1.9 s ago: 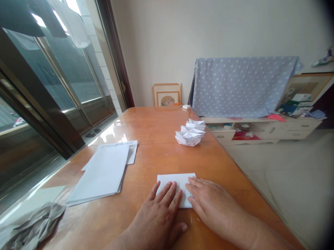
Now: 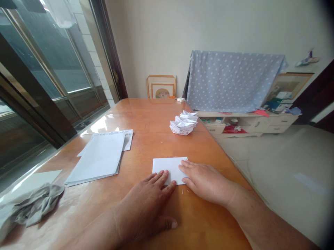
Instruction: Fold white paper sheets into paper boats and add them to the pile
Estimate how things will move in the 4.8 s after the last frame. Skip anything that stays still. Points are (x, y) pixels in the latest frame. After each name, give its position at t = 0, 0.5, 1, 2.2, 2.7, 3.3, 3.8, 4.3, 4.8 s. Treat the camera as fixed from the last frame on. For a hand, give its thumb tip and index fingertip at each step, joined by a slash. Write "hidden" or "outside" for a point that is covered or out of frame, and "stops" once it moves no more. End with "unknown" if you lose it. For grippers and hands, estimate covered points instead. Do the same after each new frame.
folded white paper sheet: (170, 171) (171, 171) (172, 172) (169, 172) (163, 174) (161, 173) (170, 174) (171, 175) (172, 171)
left hand: (176, 229)/(177, 183) (180, 240)/(177, 183) (179, 240)/(178, 183) unknown
right hand: (186, 178)/(180, 169) (187, 198)/(180, 194) (196, 196)/(196, 199) (176, 186)/(184, 181) (164, 189)/(174, 182) (148, 191)/(169, 180) (176, 189)/(184, 181) (191, 167)/(200, 168) (182, 159)/(182, 158)

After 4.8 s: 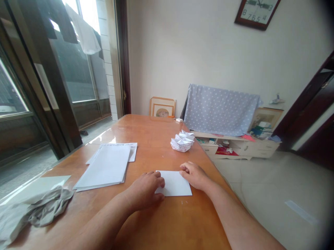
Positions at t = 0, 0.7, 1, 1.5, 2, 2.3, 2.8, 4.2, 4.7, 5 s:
folded white paper sheet: (174, 183) (174, 185) (175, 186) (175, 187) (177, 181) (172, 173) (174, 172) (178, 182) stops
left hand: (161, 197)/(163, 191) (164, 194)/(165, 183) (166, 199)/(167, 182) (165, 194)/(166, 187) (170, 192)/(177, 179) (168, 183)/(168, 187) (161, 176)/(163, 178) (165, 184)/(166, 181) (166, 183)/(165, 171) (169, 183)/(163, 184)
right hand: (183, 173)/(182, 172) (180, 181)/(186, 177) (180, 181)/(185, 176) (179, 180)/(184, 182) (179, 171)/(182, 176) (181, 166)/(181, 176) (180, 181)/(176, 169) (184, 180)/(188, 186) stops

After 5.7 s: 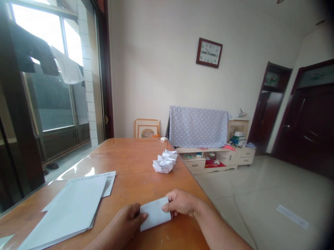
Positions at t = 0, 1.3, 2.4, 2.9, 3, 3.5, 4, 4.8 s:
left hand: (150, 213)/(140, 222) (145, 214)/(144, 202) (145, 215)/(144, 202) (145, 222)/(145, 203) (146, 223)/(145, 203) (145, 221)/(148, 210) outside/(163, 221) outside/(160, 221)

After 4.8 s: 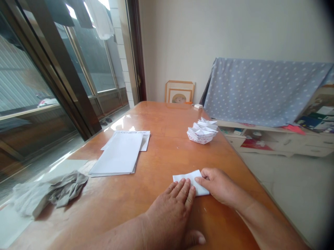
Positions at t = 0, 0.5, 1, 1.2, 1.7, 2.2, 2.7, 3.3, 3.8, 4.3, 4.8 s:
folded white paper sheet: (190, 183) (190, 183) (190, 183) (189, 183) (191, 183) (190, 183) (190, 183) (191, 184) (193, 185) (188, 188) (183, 189)
right hand: (197, 178)/(205, 185) (197, 178)/(205, 185) (197, 179)/(205, 184) (198, 179)/(205, 183) (201, 179)/(205, 183) (206, 190)/(204, 194) (204, 192)/(204, 195) (203, 197)/(211, 196) (206, 190)/(206, 190) (195, 198)/(202, 193) (186, 202)/(194, 196)

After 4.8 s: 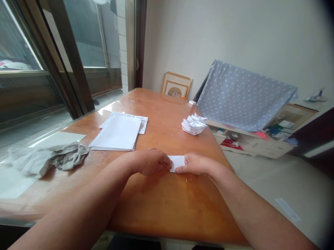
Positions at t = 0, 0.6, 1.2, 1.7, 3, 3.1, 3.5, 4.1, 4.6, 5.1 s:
folded white paper sheet: (177, 164) (176, 164) (175, 163) (175, 164) (179, 163) (180, 163) (183, 163) (183, 162) (181, 165) (188, 164)
left hand: (165, 168)/(171, 174) (162, 167)/(171, 166) (163, 167)/(171, 165) (164, 165)/(171, 164) (173, 170)/(171, 171) (172, 170)/(172, 170) (172, 170)/(171, 170) (174, 165)/(169, 166) (171, 162)/(166, 160) (176, 160)/(176, 157)
right hand: (178, 173)/(184, 171) (173, 174)/(181, 169) (170, 173)/(178, 170) (174, 174)/(180, 172) (178, 174)/(181, 171) (181, 174)/(182, 171) (191, 174)/(200, 172) (194, 153)/(195, 156) (192, 156)/(193, 158) (195, 148)/(193, 151)

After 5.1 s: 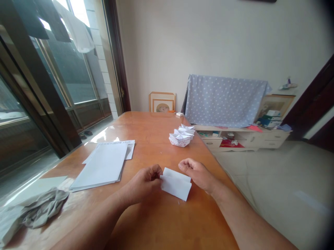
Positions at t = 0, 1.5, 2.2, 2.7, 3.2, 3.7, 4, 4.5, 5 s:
folded white paper sheet: (176, 184) (173, 192) (168, 198) stops
left hand: (162, 183)/(161, 180) (157, 188)/(169, 185) (159, 189)/(167, 186) unknown
right hand: (180, 165)/(181, 167) (185, 184)/(188, 182) (179, 187)/(177, 189) (177, 190)/(180, 195) (177, 190)/(180, 195) (177, 189)/(182, 196) (176, 190)/(182, 197) (176, 192)/(182, 200) (179, 190)/(182, 198)

